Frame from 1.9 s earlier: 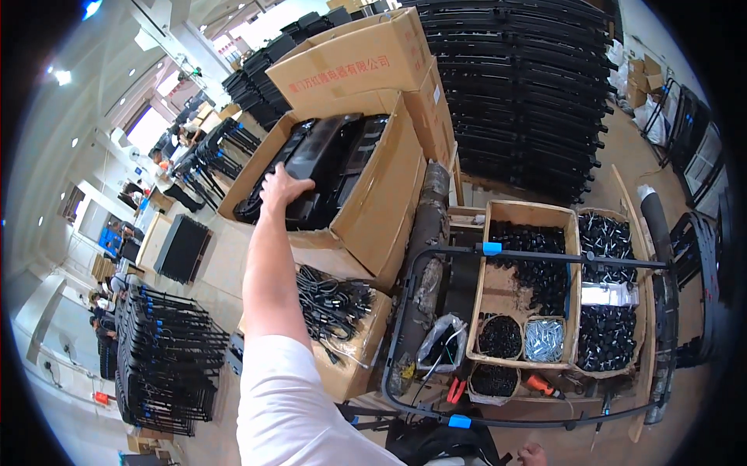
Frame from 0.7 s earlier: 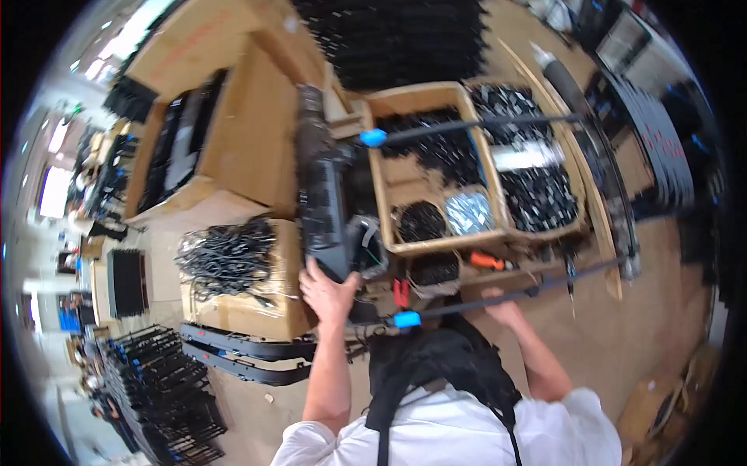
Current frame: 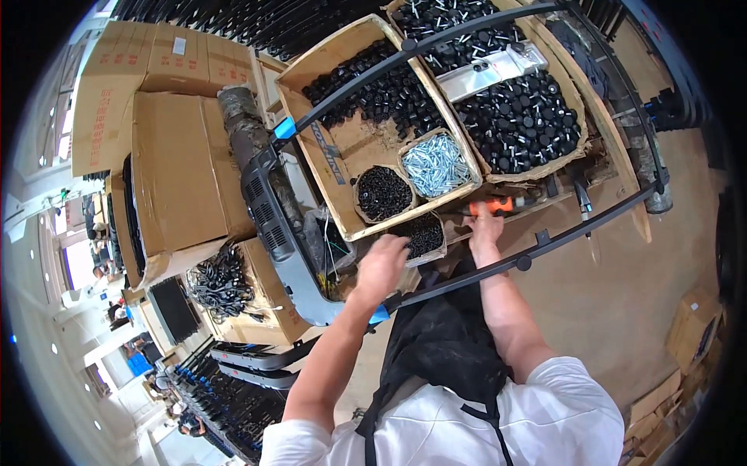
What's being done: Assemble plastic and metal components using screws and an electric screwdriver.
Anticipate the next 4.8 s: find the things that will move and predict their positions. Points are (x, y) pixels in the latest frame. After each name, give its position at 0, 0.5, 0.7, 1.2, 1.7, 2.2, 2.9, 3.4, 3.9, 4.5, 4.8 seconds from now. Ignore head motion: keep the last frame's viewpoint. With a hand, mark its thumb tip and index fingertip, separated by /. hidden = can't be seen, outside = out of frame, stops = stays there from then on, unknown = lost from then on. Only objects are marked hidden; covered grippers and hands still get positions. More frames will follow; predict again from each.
black vented plastic cover: (279, 242) (279, 242) (279, 242) (279, 242) (279, 242) (279, 242) (279, 242) (279, 242) (279, 242) (276, 259) (275, 263)
orange power screwdriver: (493, 206) (520, 290) (533, 327) (529, 383) (516, 355) (437, 280) (300, 288) (242, 262) stops
handful of small black screws: hidden hidden (416, 235) (416, 235) (409, 237) (389, 260) (324, 279) (318, 280) hidden hidden hidden
left hand: (403, 254)/(404, 240) (418, 247)/(421, 238) (418, 239)/(422, 233) (421, 221)/(425, 227) (412, 221)/(416, 227) (370, 237)/(387, 230) (304, 262)/(314, 252) (302, 267)/(309, 258) (305, 263)/(312, 253) (309, 289)/(313, 279) (296, 295)/(299, 295)
right hand: (480, 200)/(482, 204) (507, 288)/(503, 276) (518, 321)/(527, 300) (513, 363)/(552, 327) (494, 332)/(525, 296) (425, 283)/(424, 240) (308, 293)/(292, 257) (250, 271)/(237, 246) (252, 266)/(239, 244) (252, 269)/(237, 251) (250, 269)/(236, 252)

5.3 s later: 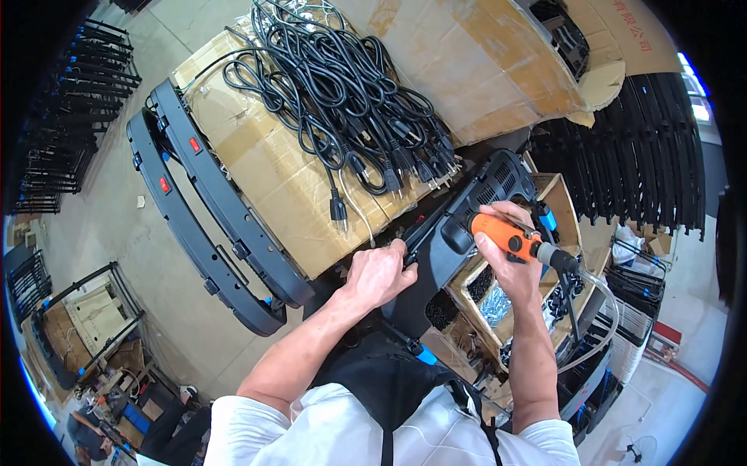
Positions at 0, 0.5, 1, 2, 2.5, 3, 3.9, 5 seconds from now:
black vented plastic cover: (453, 235) (460, 236) (454, 234) (452, 239) (445, 225) (446, 230) (440, 225) (439, 225)
orange power screwdriver: (509, 238) (519, 245) (515, 238) (505, 224) (497, 200) (490, 187) (495, 196) (484, 189)
left hand: (413, 266)/(396, 257) (420, 271)/(404, 264) (418, 270)/(402, 262) (418, 291)/(412, 276) (410, 323)/(411, 316) (403, 331)/(414, 314) (387, 326)/(396, 310) (388, 330)/(393, 315)
right hand: (479, 238)/(496, 206) (488, 244)/(504, 214) (485, 240)/(501, 210) (478, 227)/(488, 195) (471, 220)/(475, 188) (464, 214)/(470, 177) stops

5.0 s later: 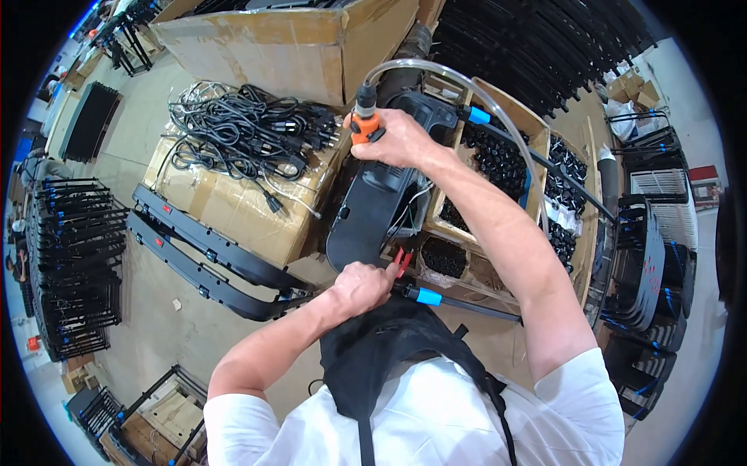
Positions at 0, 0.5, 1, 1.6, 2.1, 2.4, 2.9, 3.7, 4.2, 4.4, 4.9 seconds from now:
orange power screwdriver: (365, 123) (374, 129) (494, 151) (484, 156) (496, 155) (498, 172) (415, 138) (400, 145) (449, 187) (481, 236) (507, 322)
handful of small black screws: hidden hidden hidden hidden hidden hidden hidden hidden (330, 288) (364, 297) (408, 321)
left hand: (386, 291)/(383, 276) (395, 284)/(393, 263) (343, 241)/(330, 231) (340, 245)/(324, 237) (349, 251)/(330, 241) (347, 251)/(330, 240) (351, 248)/(337, 235) (354, 248)/(340, 235) (330, 263)/(340, 260) (359, 274)/(373, 278) (411, 298)/(421, 308)
right hand: (357, 152)/(354, 128) (363, 151)/(361, 126) (479, 144)/(491, 134) (477, 145)/(482, 143) (486, 144)/(494, 141) (482, 166)/(491, 151) (391, 152)/(393, 123) (379, 163)/(376, 143) (424, 201)/(432, 168) (458, 243)/(472, 209) (482, 330)/(502, 298)

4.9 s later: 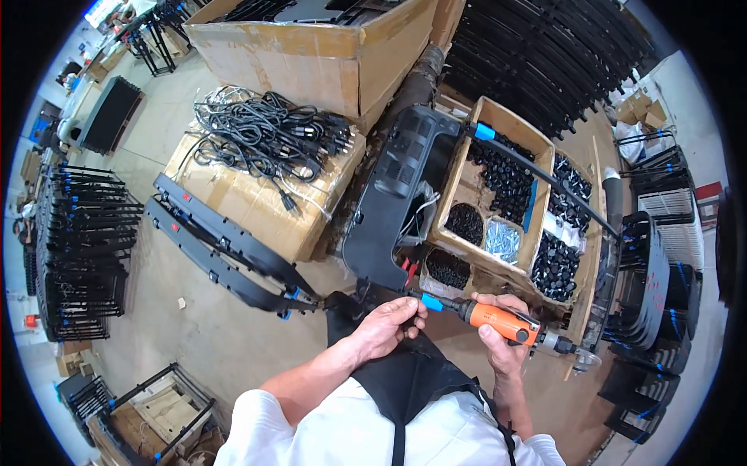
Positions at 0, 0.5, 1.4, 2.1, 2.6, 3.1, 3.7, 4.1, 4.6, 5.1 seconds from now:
orange power screwdriver: (505, 323) (480, 363) (443, 319) (430, 309) (440, 314) (426, 311) (403, 303) (396, 300) (404, 288) (419, 262)
handful of small black screws: (409, 323) (405, 345) hidden hidden (373, 319) (373, 307) (374, 316) (367, 317) (364, 310) (366, 275)
left hand: (413, 300)/(423, 311) (405, 321)/(417, 328) (342, 267)/(331, 248) (366, 293)/(374, 303) (379, 294)/(386, 297) (372, 280)/(382, 286) (373, 292)/(385, 298) (368, 295)/(379, 302) (368, 288)/(379, 297) (360, 248)/(372, 252)
right hand: (481, 330)/(501, 299) (458, 369)/(472, 342) (420, 320)/(427, 294) (409, 314)/(410, 294) (412, 318)/(420, 288) (402, 316)/(411, 284) (382, 304)/(385, 277) (377, 302)/(376, 281) (383, 296)/(383, 266) (396, 274)/(398, 237)

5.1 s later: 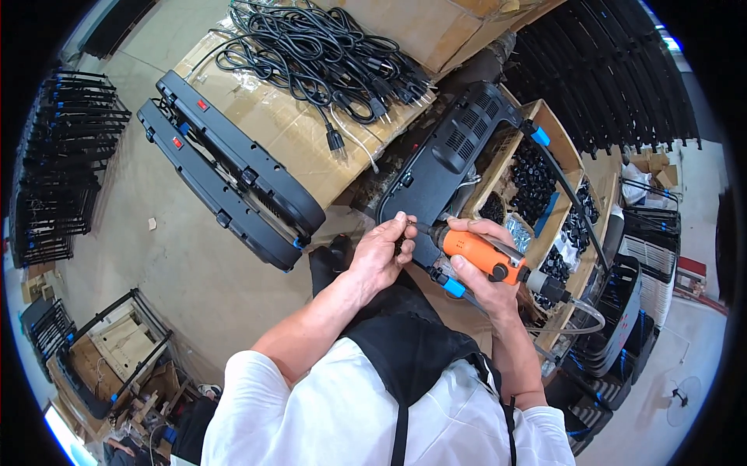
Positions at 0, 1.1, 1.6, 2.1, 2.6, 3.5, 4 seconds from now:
orange power screwdriver: (486, 257) (450, 212) (437, 217) (427, 216) (487, 220) (590, 138) (572, 121)
handful of small black screws: (399, 245) (404, 250) (400, 259) (391, 256) (403, 229) (489, 199) (486, 184)
left hand: (400, 214)/(411, 221) (403, 225)/(420, 229) (409, 239)/(417, 243) (397, 228)/(407, 241) (400, 203)/(415, 207) (494, 183)/(502, 190) (489, 165)/(496, 171)
right hand: (455, 261)/(471, 225) (422, 218)/(427, 186) (412, 222)/(413, 196) (408, 222)/(405, 195) (458, 238)/(468, 193) (574, 136)/(580, 118) (557, 118)/(560, 104)

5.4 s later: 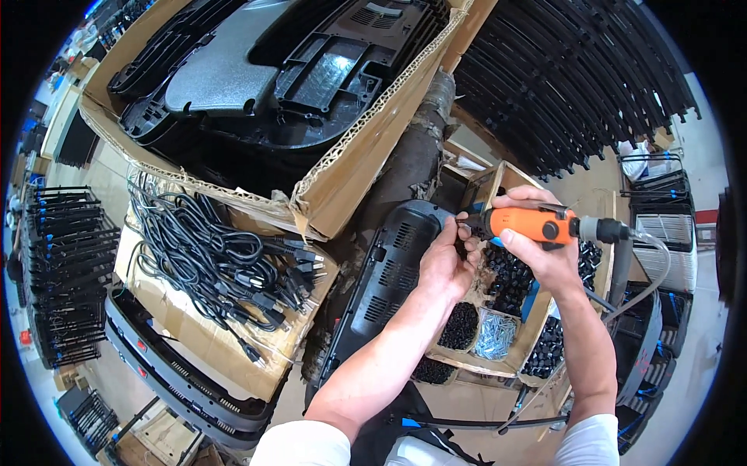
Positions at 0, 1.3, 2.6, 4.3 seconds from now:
orange power screwdriver: (533, 225) (496, 208) (499, 307) (496, 276)
handful of small black screws: (461, 249) (440, 297) (432, 292) (443, 274)
left hand: (447, 217)/(462, 218) (437, 270)/(454, 267) (419, 262)/(438, 260) (420, 251)/(440, 242)
right hand: (506, 237)/(513, 194) (467, 222)/(472, 183) (472, 323)/(482, 273) (474, 288)/(493, 230)

